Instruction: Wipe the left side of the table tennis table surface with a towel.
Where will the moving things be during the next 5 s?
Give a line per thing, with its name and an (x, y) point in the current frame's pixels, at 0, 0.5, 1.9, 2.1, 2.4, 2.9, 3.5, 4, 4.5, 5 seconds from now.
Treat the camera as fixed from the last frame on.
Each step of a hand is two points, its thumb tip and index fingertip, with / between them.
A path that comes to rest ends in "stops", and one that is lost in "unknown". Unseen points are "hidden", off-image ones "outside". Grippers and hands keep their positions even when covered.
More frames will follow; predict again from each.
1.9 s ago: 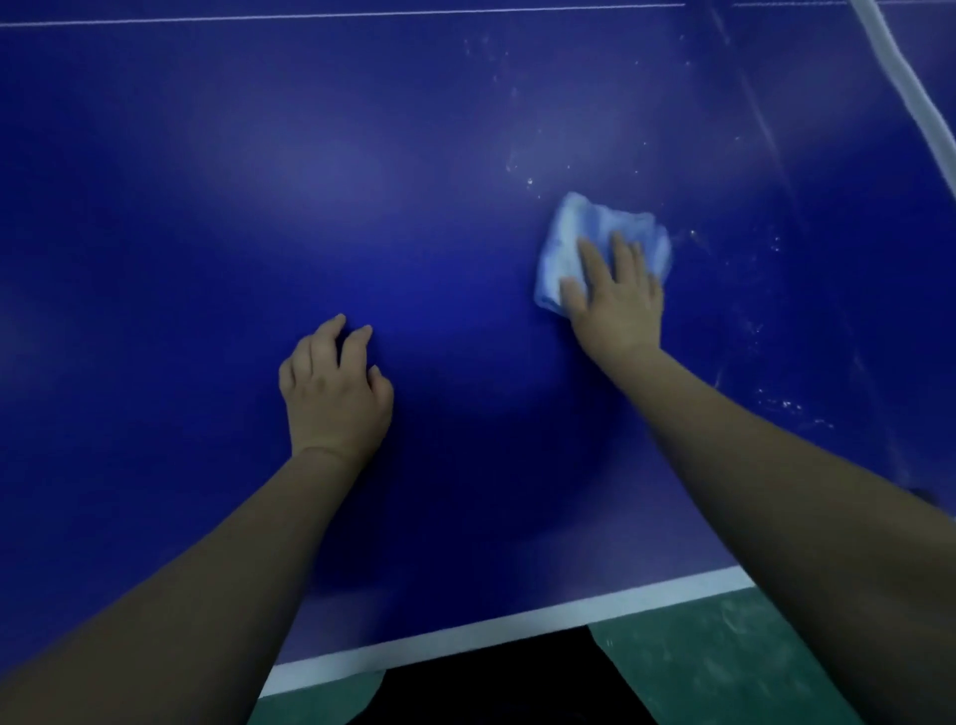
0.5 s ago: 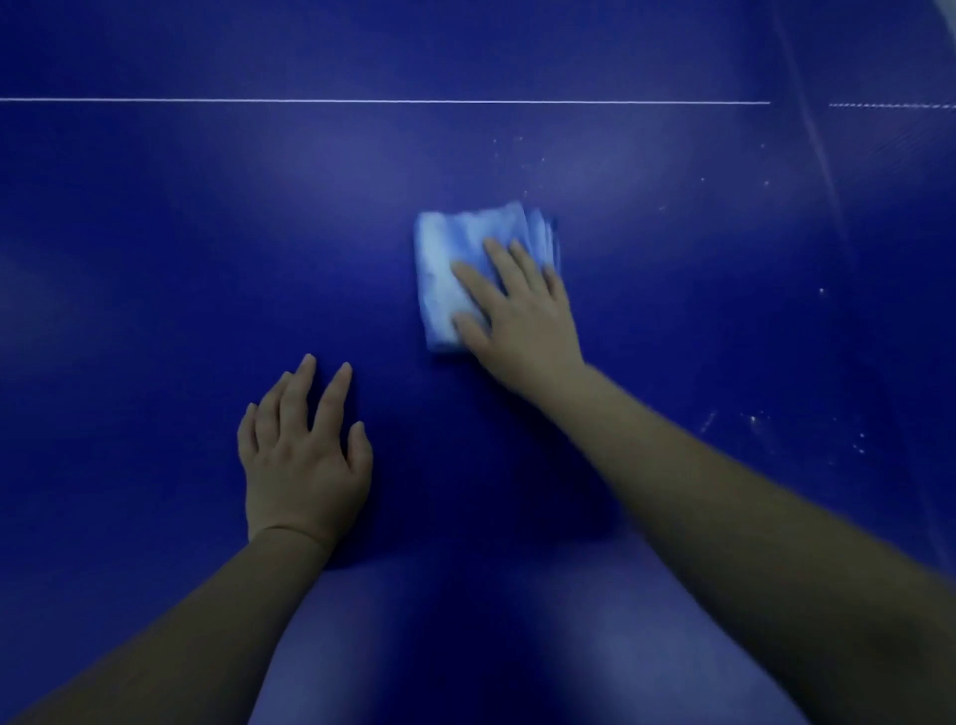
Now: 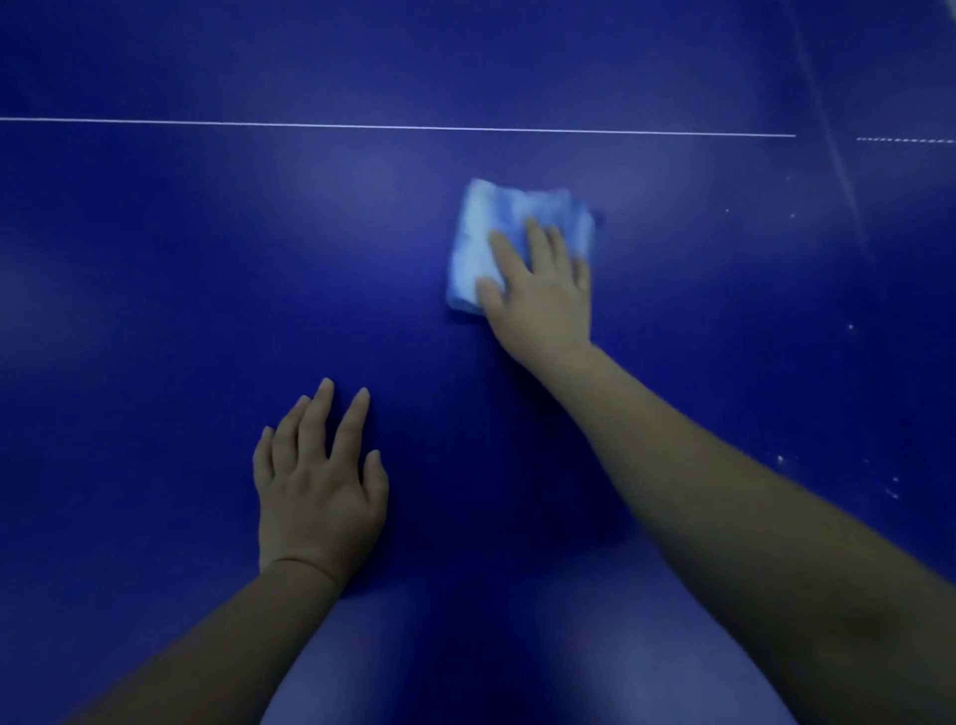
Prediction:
light blue towel: (521, 248) (718, 201) (707, 309) (835, 393) (692, 515) (705, 647) (617, 670) outside outside outside
left hand: (369, 454)/(352, 399) (372, 455)/(355, 399) (373, 456)/(354, 398) (374, 457)/(354, 397) (370, 456)/(352, 398) (380, 638)/(372, 576) outside outside stops
right hand: (491, 283)/(502, 238) (667, 230)/(698, 207) (686, 336)/(711, 296) (773, 414)/(817, 390) (639, 552)/(666, 492) (633, 677)/(660, 605) (556, 714)/(574, 630) outside outside/(873, 714) outside/(790, 702)

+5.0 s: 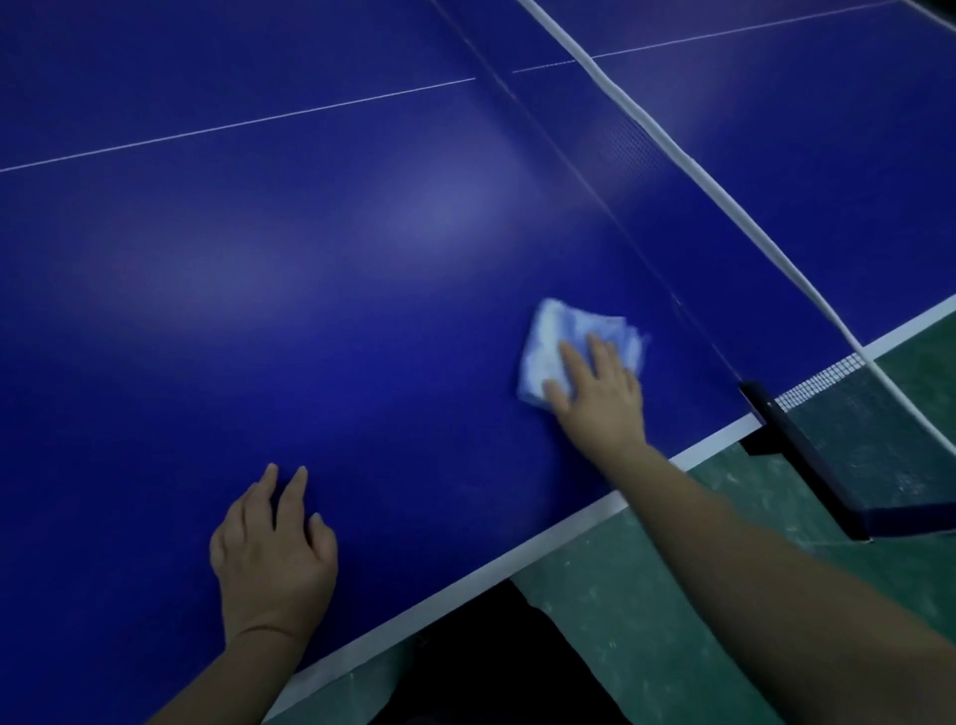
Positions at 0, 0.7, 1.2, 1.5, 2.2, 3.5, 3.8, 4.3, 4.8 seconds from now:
light blue towel: (581, 356) (493, 392) (389, 537) (610, 411) (482, 377) (458, 494) (597, 381) (630, 310) (618, 321)
left hand: (311, 520)/(293, 480) (300, 519)/(293, 481) (226, 617)/(219, 573) (231, 619)/(221, 574) (98, 684)/(73, 642) (113, 680)/(90, 636) (298, 557)/(282, 515) (424, 463)/(402, 436) (428, 460)/(400, 436)
right hand: (554, 383)/(569, 347) (500, 417)/(500, 375) (394, 593)/(376, 538) (576, 440)/(588, 404) (456, 413)/(468, 373) (471, 521)/(461, 476) (571, 414)/(582, 380) (610, 345)/(610, 312) (606, 357)/(599, 321)

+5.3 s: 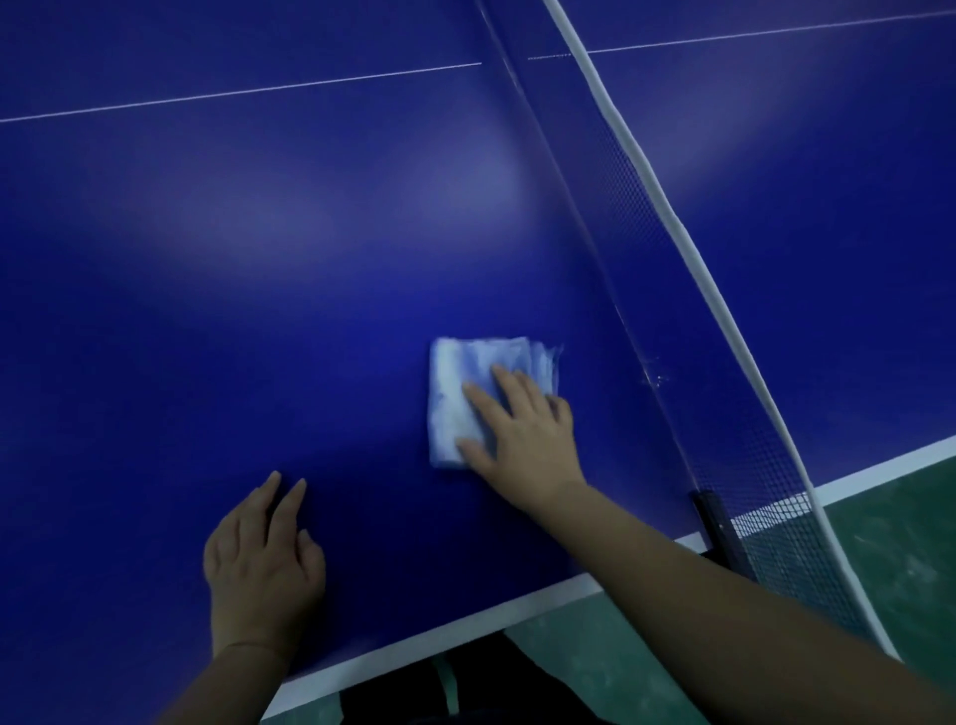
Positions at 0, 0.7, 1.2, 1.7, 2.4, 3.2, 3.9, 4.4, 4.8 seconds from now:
light blue towel: (491, 399) (422, 507) (421, 498) (414, 511) (393, 458) (405, 511) (414, 464) (413, 464) (423, 477)
left hand: (301, 534)/(292, 491) (315, 530)/(312, 497) (395, 593)/(393, 573) (342, 489)/(344, 507) (341, 471)/(333, 445) (358, 534)/(352, 539) (244, 509)/(233, 479) (230, 530)/(226, 497) (226, 531)/(224, 495)
right hand: (473, 442)/(481, 389) (486, 514)/(460, 470) (469, 532)/(452, 492) (480, 489)/(472, 476) (438, 422)/(423, 405) (467, 490)/(466, 489) (399, 462)/(386, 441) (420, 473)/(410, 468) (390, 524)/(372, 475)

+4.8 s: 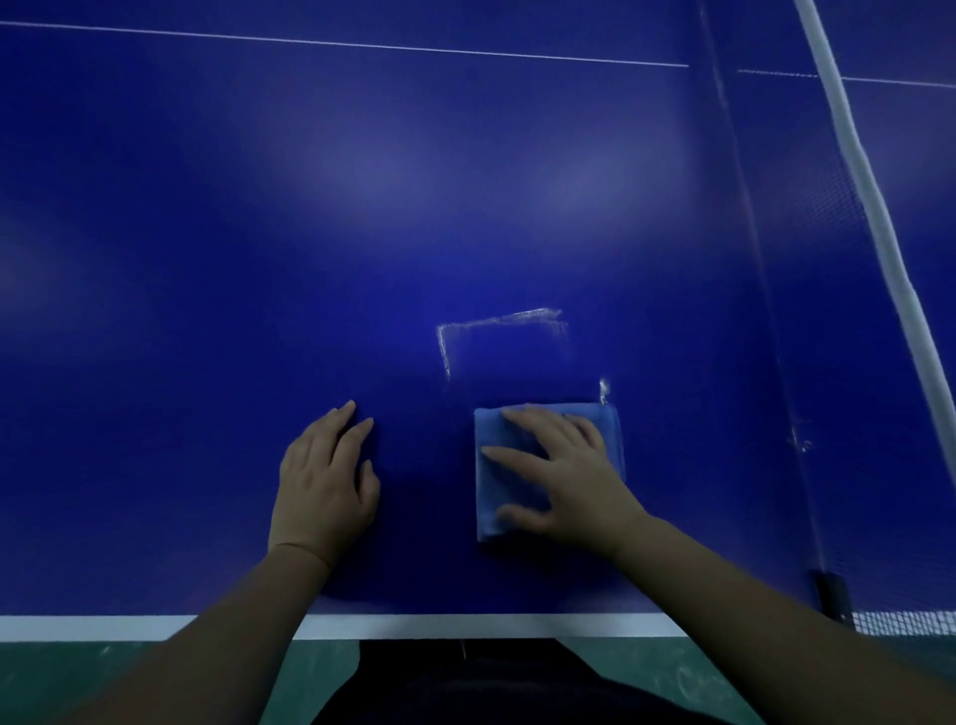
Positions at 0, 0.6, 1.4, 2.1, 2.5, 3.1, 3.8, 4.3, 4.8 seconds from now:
light blue towel: (548, 469) (569, 397) (586, 404) (554, 541) (516, 544) (583, 505) (637, 420) (755, 312) (708, 361)
left hand: (363, 462)/(360, 429) (362, 462)/(358, 426) (359, 463)/(357, 426) (325, 494)/(331, 462) (367, 495)/(372, 462) (411, 482)/(411, 444) (418, 480)/(406, 441) stops
right hand: (507, 504)/(498, 452) (540, 418)/(547, 368) (546, 404)/(558, 355) (515, 557)/(514, 491) (476, 548)/(487, 486) (545, 514)/(552, 454) (603, 438)/(616, 386) (728, 295)/(761, 271) (673, 347)/(700, 312)

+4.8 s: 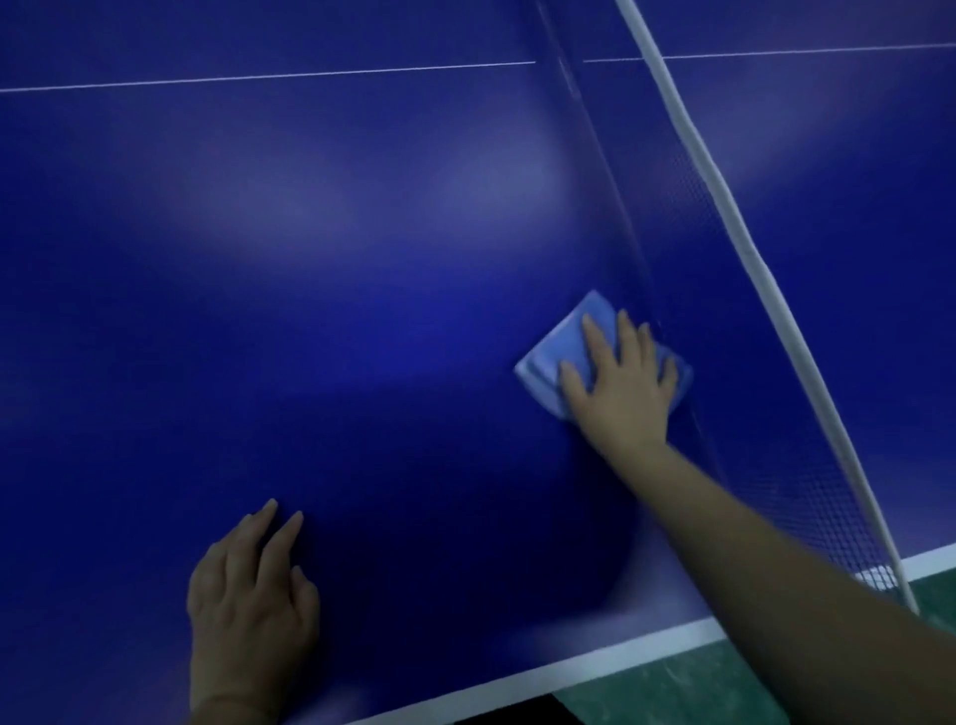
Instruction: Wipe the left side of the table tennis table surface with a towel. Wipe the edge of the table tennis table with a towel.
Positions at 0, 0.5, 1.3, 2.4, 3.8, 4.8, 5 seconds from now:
light blue towel: (602, 363) (455, 499) (585, 507) (581, 508) (638, 580) (268, 675) (422, 674)
left hand: (294, 569)/(283, 522) (293, 570)/(284, 524) (296, 572)/(288, 521) (297, 575)/(288, 521) (311, 604)/(304, 559) (349, 644)/(293, 612) (491, 682)/(452, 627)
right hand: (563, 355)/(587, 313) (419, 532)/(405, 462) (552, 511)/(573, 452) (531, 519)/(568, 466) (612, 585)/(635, 530) (575, 547)/(553, 509) (573, 547)/(550, 510)

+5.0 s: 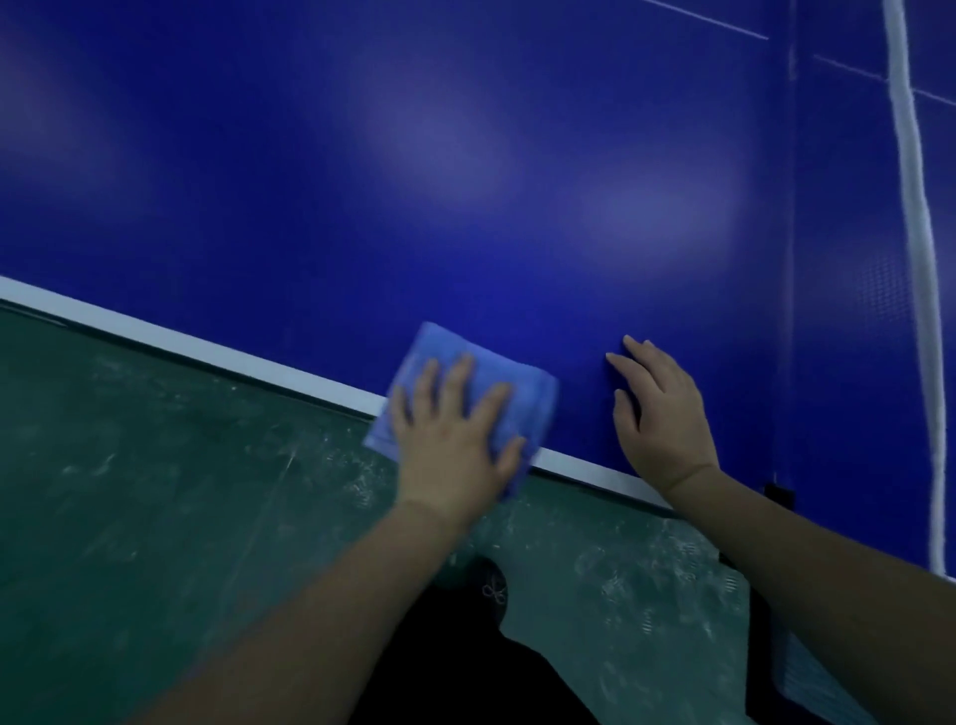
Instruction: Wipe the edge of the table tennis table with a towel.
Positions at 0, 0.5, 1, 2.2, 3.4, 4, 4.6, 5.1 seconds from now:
light blue towel: (463, 408) (326, 383) (627, 547) (505, 464) (268, 391) (161, 353) (111, 315) (139, 348)
left hand: (514, 439)/(500, 392) (321, 356)/(295, 358) (600, 535)/(607, 543) (494, 457)/(491, 466) (241, 386)/(253, 392) (121, 348)/(146, 358) (89, 288)/(76, 278) (165, 337)/(157, 309)
right hand: (622, 393)/(618, 356) (611, 396)/(597, 361) (603, 397)/(584, 362) (585, 390)/(572, 358) (237, 249)/(223, 222) (243, 250)/(228, 222) (245, 246)/(230, 218) (253, 234)/(237, 209)

